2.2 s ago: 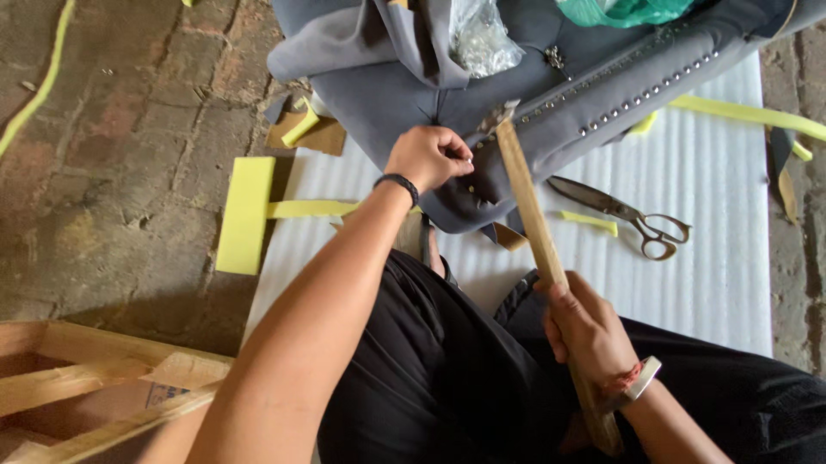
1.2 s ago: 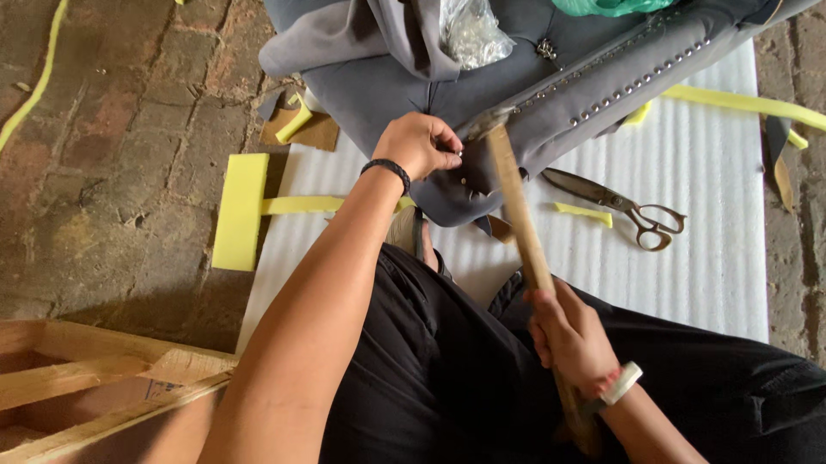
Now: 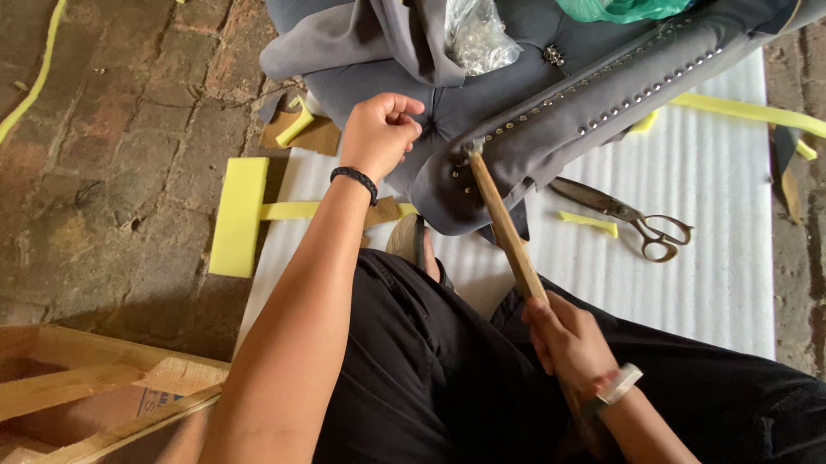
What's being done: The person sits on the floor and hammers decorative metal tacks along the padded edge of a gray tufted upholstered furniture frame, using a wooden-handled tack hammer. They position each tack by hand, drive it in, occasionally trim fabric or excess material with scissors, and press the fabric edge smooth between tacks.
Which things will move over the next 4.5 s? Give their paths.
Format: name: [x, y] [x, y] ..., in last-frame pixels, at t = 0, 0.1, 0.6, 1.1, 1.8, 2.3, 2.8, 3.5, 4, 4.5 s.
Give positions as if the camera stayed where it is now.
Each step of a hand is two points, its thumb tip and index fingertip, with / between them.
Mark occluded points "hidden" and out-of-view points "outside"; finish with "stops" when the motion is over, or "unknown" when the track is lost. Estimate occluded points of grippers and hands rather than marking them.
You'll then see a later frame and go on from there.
wooden-handled tack hammer: [527, 277] [550, 263] [531, 282] [611, 210] [630, 202] [617, 202] [518, 151] [500, 136] [570, 235] [555, 360]
small decorative metal tack: hidden hidden hidden hidden hidden [537, 51] [479, 180] hidden hidden hidden
left hand: [414, 130]/[421, 115] [414, 132]/[421, 116] [414, 132]/[420, 117] [492, 93]/[493, 85] [547, 58]/[550, 54] [534, 43]/[536, 43] [470, 180]/[474, 177] [446, 169]/[451, 159] [461, 166]/[458, 162] [418, 168]/[430, 170]
right hand: [539, 306]/[529, 329] [552, 301]/[532, 313] [537, 302]/[527, 326] [584, 256]/[577, 258] [593, 251]/[580, 247] [585, 246]/[576, 241] [485, 189]/[479, 193] [484, 167]/[493, 174] [556, 265]/[540, 246] [554, 363]/[572, 327]

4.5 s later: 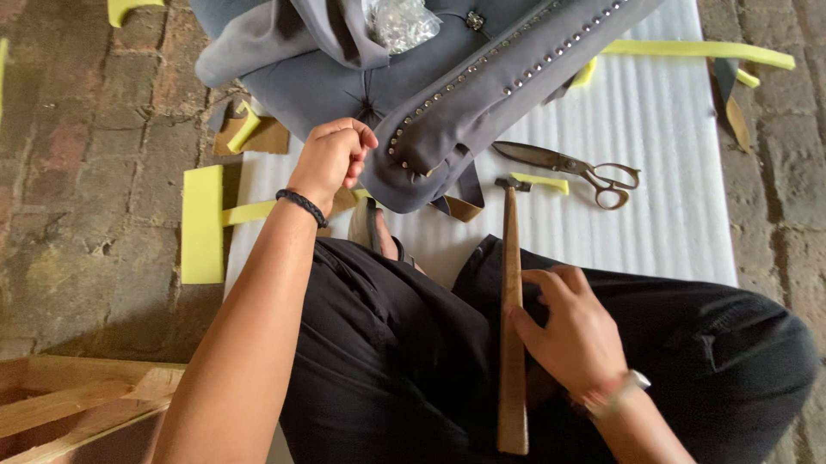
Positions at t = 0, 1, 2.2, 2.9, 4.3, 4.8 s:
wooden-handled tack hammer: [512, 309] [504, 289] stops
large metal scissors: [576, 166] [576, 166] [575, 169] [531, 227] [543, 244] [587, 168]
left hand: [357, 146]/[370, 146] [357, 142]/[371, 142] [378, 152]/[371, 142] [401, 143]/[383, 126] [409, 163]/[402, 148] [354, 133]/[349, 134]
right hand: [505, 311]/[521, 275] [573, 328]/[562, 287] [597, 189]/[594, 181] [562, 262]/[594, 288] [555, 292]/[580, 289] [608, 206]/[636, 205]

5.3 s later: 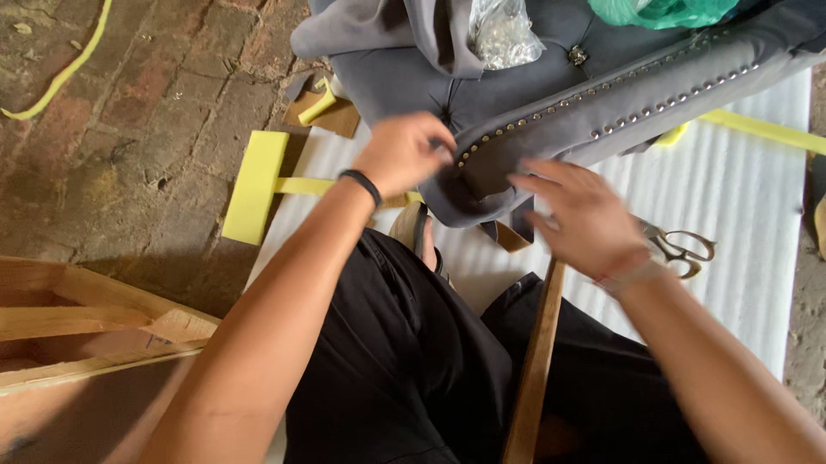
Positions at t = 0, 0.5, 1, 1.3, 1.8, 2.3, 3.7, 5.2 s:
left hand: [441, 160]/[445, 150] [479, 189]/[477, 159] [471, 186]/[469, 176] [473, 180]/[473, 174] [474, 192]/[463, 184] [471, 197]/[469, 182] [429, 160]/[439, 153] [439, 154]/[452, 158]
right hand: [538, 222]/[527, 186] [512, 152]/[498, 144] [515, 195]/[498, 183] [521, 187]/[506, 176] [520, 187]/[512, 178] [503, 180]/[512, 177] [526, 188]/[506, 186] [527, 188]/[519, 171]

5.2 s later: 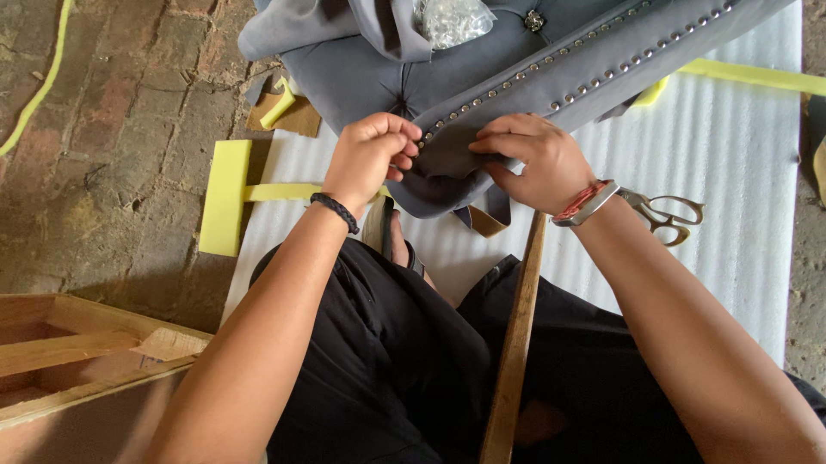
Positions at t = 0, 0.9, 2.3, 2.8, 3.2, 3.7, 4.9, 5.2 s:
left hand: [399, 139]/[413, 141] [456, 165]/[429, 176] [452, 180]/[450, 176] [463, 184]/[456, 178] [412, 139]/[427, 137] [420, 136]/[433, 132] [424, 165]/[442, 146] [435, 167]/[434, 158]
right hand: [491, 164]/[479, 148] [502, 163]/[484, 166] [492, 163]/[481, 157] [495, 187]/[476, 155] [494, 181]/[479, 151] [497, 182]/[476, 154] [473, 164]/[479, 157] [500, 140]/[487, 134]

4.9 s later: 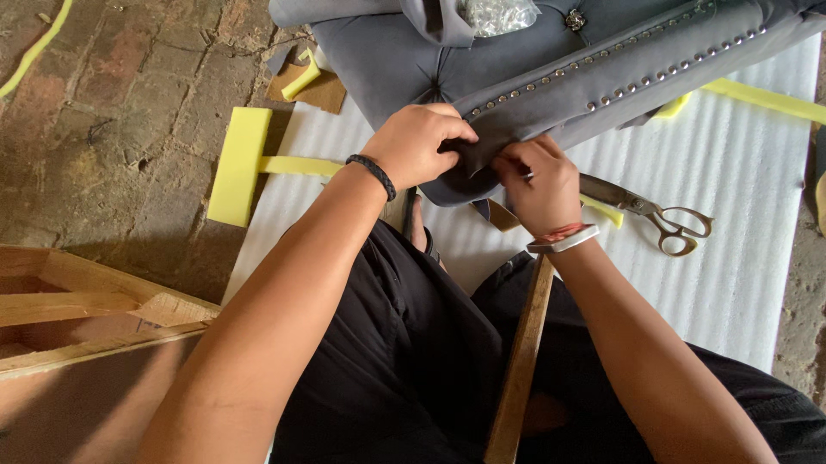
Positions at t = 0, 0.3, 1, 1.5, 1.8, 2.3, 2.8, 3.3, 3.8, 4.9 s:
left hand: [452, 156]/[472, 139] [461, 160]/[461, 150] [472, 174]/[457, 156] [456, 184]/[463, 187] [454, 188]/[469, 186] [456, 187]/[479, 175] [468, 179]/[474, 177] [475, 159]/[477, 149] [478, 156]/[480, 148] [484, 174]/[487, 169]
right hand: [501, 160]/[507, 154] [531, 139]/[518, 132] [492, 166]/[496, 152] [508, 173]/[500, 164] [534, 197]/[514, 194] [502, 143]/[495, 138] [496, 163]/[486, 146] [494, 165]/[491, 148] [498, 167]/[496, 157] [518, 305]/[547, 315]

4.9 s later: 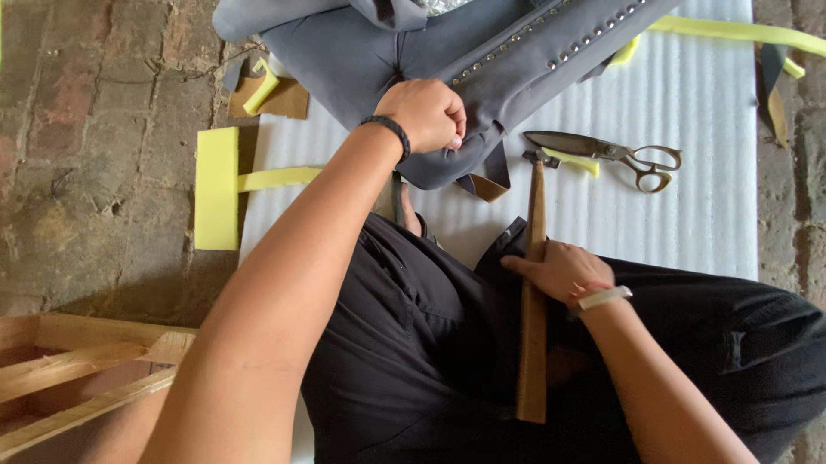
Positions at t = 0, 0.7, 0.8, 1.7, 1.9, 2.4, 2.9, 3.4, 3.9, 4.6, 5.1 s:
wooden-handled tack hammer: [534, 281] [598, 270] [589, 269] [546, 268] [561, 271] [574, 274] [542, 264] stops
left hand: [455, 143]/[456, 138] [448, 141]/[454, 141] [447, 145]/[451, 140] [451, 129]/[456, 133] [450, 136]/[457, 134] [414, 79]/[410, 74] [433, 155]/[430, 125] [425, 123]/[426, 108] [413, 110]/[410, 104] [406, 129]/[411, 116] [432, 140]/[419, 124]
right hand: [512, 263]/[540, 267] [567, 285]/[568, 262] [567, 300]/[569, 265] [536, 283]/[539, 291] [555, 285]/[542, 273] [550, 283]/[581, 239] [482, 175]/[477, 134] [464, 121]/[448, 103] [444, 111]/[442, 100] [457, 129]/[443, 121] [462, 122]/[446, 112]

